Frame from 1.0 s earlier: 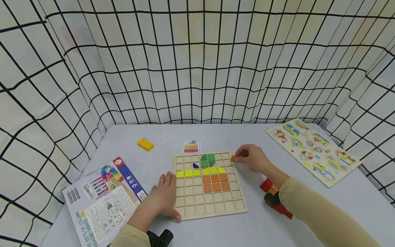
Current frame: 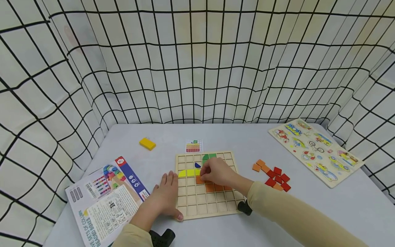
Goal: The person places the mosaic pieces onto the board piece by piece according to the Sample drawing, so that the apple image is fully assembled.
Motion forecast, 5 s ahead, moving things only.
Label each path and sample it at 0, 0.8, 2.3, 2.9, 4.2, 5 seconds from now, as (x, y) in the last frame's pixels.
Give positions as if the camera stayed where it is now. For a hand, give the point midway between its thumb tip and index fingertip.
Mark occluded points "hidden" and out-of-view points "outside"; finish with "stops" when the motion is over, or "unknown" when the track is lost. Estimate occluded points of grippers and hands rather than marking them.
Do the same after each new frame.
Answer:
orange square tile: (257, 167) (257, 167) (228, 171) (200, 189) stops
right hand: (193, 178) (200, 172) (222, 168) (193, 185) (234, 163) (250, 162)

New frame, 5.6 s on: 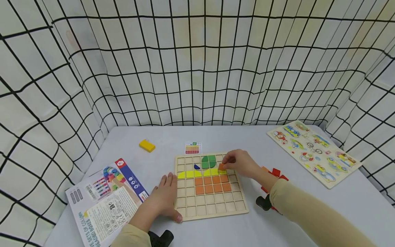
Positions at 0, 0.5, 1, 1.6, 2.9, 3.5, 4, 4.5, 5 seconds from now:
orange square tile: (222, 167) (194, 180) (190, 182) stops
orange square tile: (264, 169) (264, 169) (264, 169) (264, 169) (261, 170) (212, 180) (190, 190) stops
right hand: (216, 166) (187, 177) (182, 180) (183, 180) (251, 169) (205, 177) (183, 187) (183, 189) (203, 179)

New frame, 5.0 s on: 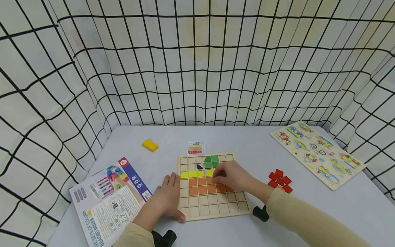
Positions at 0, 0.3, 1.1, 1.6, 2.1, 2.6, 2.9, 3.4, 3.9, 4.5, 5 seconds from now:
orange square tile: (280, 190) (280, 190) (279, 189) (274, 187) (225, 182) (190, 180) (185, 182) stops
right hand: (206, 179) (241, 173) (269, 190) (265, 187) (219, 179) (184, 178) (178, 179) (177, 180) (182, 178) (243, 173) (264, 196)

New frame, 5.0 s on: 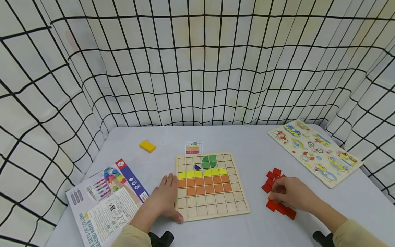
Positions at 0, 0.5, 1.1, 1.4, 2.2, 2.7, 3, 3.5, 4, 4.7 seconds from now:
orange square tile: (272, 196) (272, 198) (272, 198) (251, 190) (183, 192) stops
right hand: (262, 195) (262, 196) (261, 198) (243, 189) (177, 188) (175, 188) (175, 189) (187, 184) (237, 181) (263, 184)

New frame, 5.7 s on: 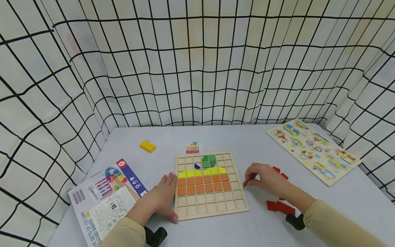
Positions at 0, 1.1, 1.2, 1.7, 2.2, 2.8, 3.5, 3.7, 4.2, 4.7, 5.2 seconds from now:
red square tile: (246, 183) (182, 201) stops
red square tile: (268, 181) (268, 181) (268, 181) (268, 181) (269, 181) (269, 181) (231, 183) (214, 188) (192, 199) stops
right hand: (238, 183) (176, 197) (175, 197) (177, 196) (237, 174) (259, 181) (224, 181) (208, 186) (185, 196) (184, 197) (197, 189)

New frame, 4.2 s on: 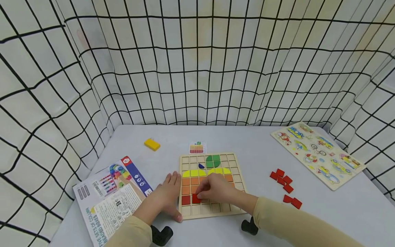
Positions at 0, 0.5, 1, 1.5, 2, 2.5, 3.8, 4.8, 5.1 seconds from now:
red square tile: (274, 176) (274, 176) (274, 176) (274, 176) (273, 176) (247, 176) (205, 198) stops
right hand: (190, 195) (188, 196) (201, 189) (262, 171) (264, 176) (239, 176) (199, 194) (270, 172) (270, 173)

